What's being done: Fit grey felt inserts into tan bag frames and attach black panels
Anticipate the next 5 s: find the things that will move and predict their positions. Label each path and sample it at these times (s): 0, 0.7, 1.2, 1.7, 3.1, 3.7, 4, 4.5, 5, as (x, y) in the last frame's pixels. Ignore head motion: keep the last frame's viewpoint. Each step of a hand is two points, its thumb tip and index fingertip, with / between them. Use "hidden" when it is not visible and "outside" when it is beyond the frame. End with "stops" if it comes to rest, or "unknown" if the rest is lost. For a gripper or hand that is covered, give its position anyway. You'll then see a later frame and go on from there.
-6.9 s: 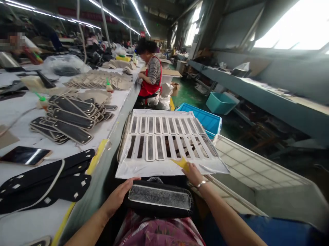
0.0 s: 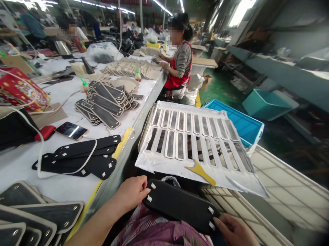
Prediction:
black bag with felt base: (177, 213) (176, 211) (177, 212) (178, 209) (179, 208) (178, 203) (182, 208) (167, 204) (154, 200)
black panel with white tabs: (180, 205) (178, 204) (180, 207) (180, 205) (184, 204) (180, 199) (182, 203) (167, 199) (154, 195)
left hand: (149, 188)/(147, 189) (207, 235)/(209, 221) (215, 238)/(219, 210) (214, 235)/(217, 208) (153, 191)/(148, 190) (149, 185)/(145, 188) (149, 185)/(144, 187) unknown

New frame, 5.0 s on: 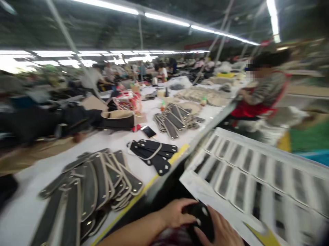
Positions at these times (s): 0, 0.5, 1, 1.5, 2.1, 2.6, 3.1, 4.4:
black bag with felt base: (206, 229) outside (216, 237) outside outside outside outside outside
black panel with white tabs: (207, 224) outside (216, 233) (231, 245) outside outside outside outside
left hand: (203, 228)/(203, 207) (201, 220)/(202, 204) (200, 220)/(208, 211) unknown
right hand: (199, 225)/(203, 206) (202, 233)/(209, 209) (201, 234)/(206, 207) unknown

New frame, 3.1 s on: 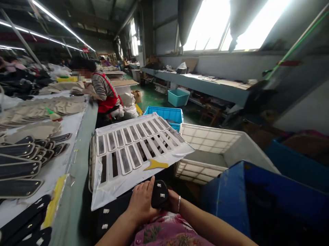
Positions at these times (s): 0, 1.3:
black bag with felt base: (131, 210) (153, 196)
black panel with white tabs: (131, 205) (130, 198)
left hand: (158, 207)/(155, 178) (145, 202)/(141, 170)
right hand: (161, 186)/(156, 196) (159, 196)/(157, 195)

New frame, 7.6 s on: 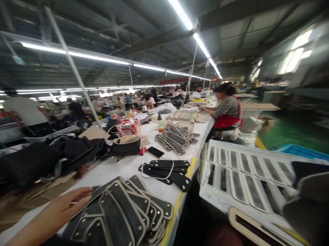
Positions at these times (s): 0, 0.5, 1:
black inner bag piece: hidden (299, 200) outside

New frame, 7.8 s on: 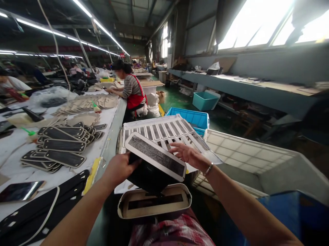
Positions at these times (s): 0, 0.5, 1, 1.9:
black bag with tan frame: (154, 203) (154, 203) (156, 207) (148, 206)
black inner bag piece: (149, 178) (153, 187) (153, 202) hidden
grey felt insert with pale border: (156, 156) (159, 166) (157, 184) (150, 206)
left hand: (141, 159)/(137, 158) (134, 192)/(140, 170) (129, 199)/(135, 190) (124, 204)/(124, 191)
right hand: (188, 150)/(169, 144) (174, 188)/(171, 162) (182, 192)/(167, 177) (173, 222)/(157, 199)

